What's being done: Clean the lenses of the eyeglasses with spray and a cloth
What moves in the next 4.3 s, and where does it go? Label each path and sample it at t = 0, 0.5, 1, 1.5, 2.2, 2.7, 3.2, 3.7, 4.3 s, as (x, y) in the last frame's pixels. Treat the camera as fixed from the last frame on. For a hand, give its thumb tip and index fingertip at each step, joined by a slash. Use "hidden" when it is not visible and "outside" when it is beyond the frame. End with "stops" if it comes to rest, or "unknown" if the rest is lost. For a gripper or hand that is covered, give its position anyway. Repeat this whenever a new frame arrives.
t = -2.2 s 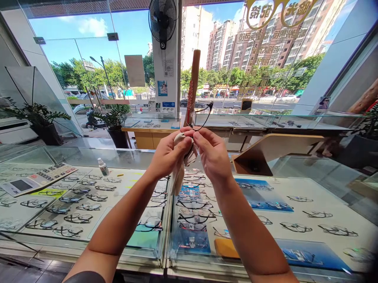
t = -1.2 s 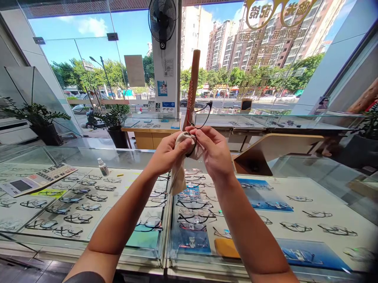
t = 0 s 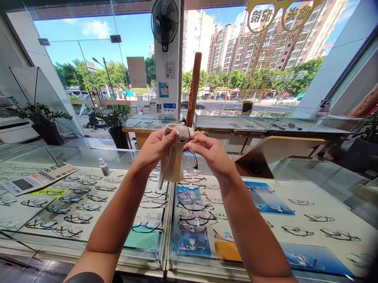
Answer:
left hand: (179, 130)/(183, 137) (181, 133)/(181, 139) (187, 140)/(184, 136) (186, 142)/(183, 139) (183, 137)/(182, 137) (182, 137)/(182, 138) (182, 140)/(181, 139) (183, 143)/(182, 141) (183, 143)/(182, 142)
right hand: (185, 144)/(185, 150) (188, 146)/(189, 154) (186, 147)/(186, 153) (188, 145)/(188, 154) (188, 145)/(187, 152) (186, 147)/(184, 153) (187, 149)/(184, 157) (186, 148)/(187, 157) (187, 150)/(193, 155)

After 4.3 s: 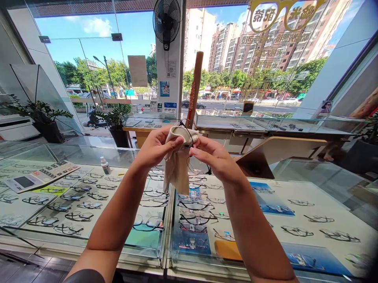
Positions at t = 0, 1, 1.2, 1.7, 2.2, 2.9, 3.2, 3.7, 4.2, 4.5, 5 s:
beige cleaning cloth: (178, 160) (181, 165) (180, 165) (174, 163) (175, 160) (180, 166) (179, 162) (177, 161) (174, 159) (172, 162) (172, 165)
thin dark-framed eyeglasses: (193, 148) (198, 152) (197, 153) (190, 152) (191, 151) (194, 158) (193, 149) (190, 149) (186, 150) (183, 153) (186, 149)
left hand: (185, 142)/(184, 141) (194, 150)/(190, 148) (193, 149)/(188, 148) (180, 135)/(180, 140) (184, 139)/(184, 142) (190, 149)/(188, 150) (186, 135)/(186, 140) (186, 131)/(186, 136) (196, 147)/(190, 142) (190, 132)/(182, 146) (186, 145)/(185, 140)
right hand: (189, 149)/(195, 154) (189, 159)/(187, 139) (191, 161)/(186, 142) (195, 153)/(195, 151) (190, 151)/(191, 150) (189, 158)/(183, 142) (188, 150)/(183, 145) (184, 155)/(181, 145) (182, 156)/(179, 150) (178, 158)/(175, 154) (182, 148)/(182, 150)

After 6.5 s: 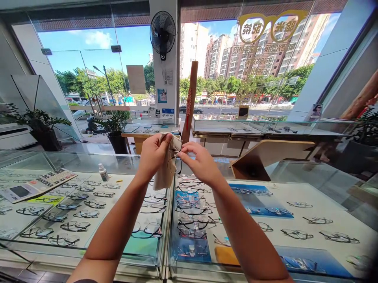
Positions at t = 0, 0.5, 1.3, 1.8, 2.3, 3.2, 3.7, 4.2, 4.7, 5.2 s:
beige cleaning cloth: (167, 165) (156, 157) (169, 150) (162, 147) (155, 147) (157, 146) (157, 146) (156, 156) (155, 145) (156, 146)
thin dark-framed eyeglasses: (177, 153) (185, 141) (190, 144) (192, 138) (185, 129) (185, 130) (184, 130) (188, 128) (184, 128) (182, 127)
left hand: (173, 134)/(166, 149) (162, 133)/(167, 135) (191, 158)/(183, 129) (184, 144)/(172, 125) (177, 137)/(164, 120) (178, 137)/(163, 124) (179, 138)/(164, 123) (177, 137)/(166, 123) (177, 137)/(159, 119) (175, 139)/(156, 119)
right hand: (179, 153)/(181, 159) (192, 144)/(191, 149) (202, 147)/(200, 152) (202, 142)/(208, 123) (198, 140)/(207, 122) (202, 139)/(206, 124) (203, 139)/(205, 124) (200, 138)/(208, 119) (201, 138)/(205, 115) (197, 138)/(204, 116)

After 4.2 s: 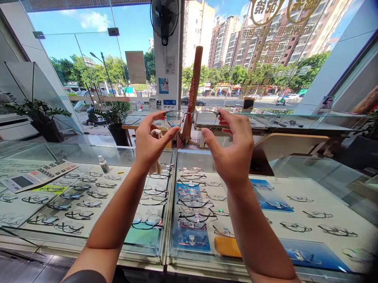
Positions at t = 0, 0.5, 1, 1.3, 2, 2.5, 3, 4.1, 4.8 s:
beige cleaning cloth: (157, 149) (156, 137) (156, 139) (157, 139) (156, 155) (155, 137) (155, 138) (160, 154) (152, 159)
thin dark-framed eyeglasses: (191, 119) (188, 119) (184, 118) (183, 119) (187, 119) (183, 118) (185, 120) (186, 123) (180, 146)
left hand: (180, 129)/(167, 114) (180, 129)/(160, 109) (178, 131)/(156, 108) (179, 128)/(159, 109) (177, 126)/(165, 113) (176, 127)/(157, 108) (178, 137)/(155, 107) (175, 129)/(161, 108) (176, 143)/(170, 116)
right hand: (205, 130)/(214, 109) (205, 130)/(211, 104) (201, 130)/(210, 106) (201, 129)/(207, 109) (202, 130)/(210, 110) (200, 129)/(208, 108) (219, 122)/(217, 115) (216, 123)/(213, 122) (187, 143)/(186, 144)

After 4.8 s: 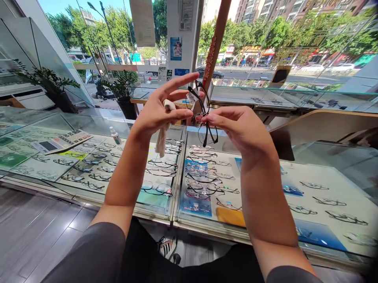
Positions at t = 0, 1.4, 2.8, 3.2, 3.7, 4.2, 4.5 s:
beige cleaning cloth: (163, 132) (145, 156) (149, 150) (160, 143) (183, 148) (178, 146) (179, 144)
thin dark-framed eyeglasses: (202, 114) (166, 151) (166, 157) (166, 157) hidden hidden hidden
black eyeglasses with tag: (172, 143) (172, 143) (170, 144) (187, 114) (221, 121) (210, 111) (207, 107)
left hand: (192, 114)/(186, 81) (164, 148)/(163, 148) (165, 146)/(164, 146) (182, 119)/(174, 122) (204, 130)/(197, 130) (210, 114)/(195, 122) (209, 108)/(191, 118)
right hand: (206, 115)/(203, 117) (216, 117)/(210, 110) (221, 115)/(212, 114) (236, 89)/(215, 100) (233, 91)/(201, 111) (233, 97)/(207, 114) (203, 119)/(205, 115)

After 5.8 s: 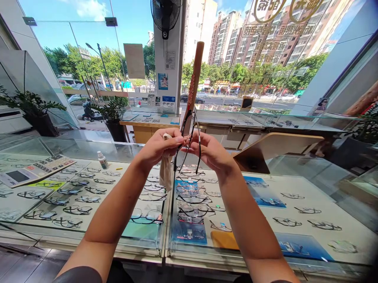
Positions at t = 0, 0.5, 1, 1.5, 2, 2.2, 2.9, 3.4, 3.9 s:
black eyeglasses with tag: (187, 141) (188, 146) (189, 141) (181, 141) (182, 140) (180, 140) (184, 141) (190, 138) (195, 143)
left hand: (185, 138)/(176, 144) (187, 146)/(176, 150) (187, 141)/(177, 145) (177, 135)/(170, 142) (181, 134)/(173, 141) (178, 135)/(170, 142) (185, 145)/(177, 146) (189, 137)/(184, 141) (187, 150)/(181, 150)
right hand: (189, 145)/(188, 144) (235, 119)/(201, 148) (190, 150)/(191, 136) (192, 154)/(186, 140) (180, 180)/(176, 141) (182, 179)/(172, 139) (182, 162)/(173, 146) (182, 145)/(181, 142) (191, 150)/(185, 150)

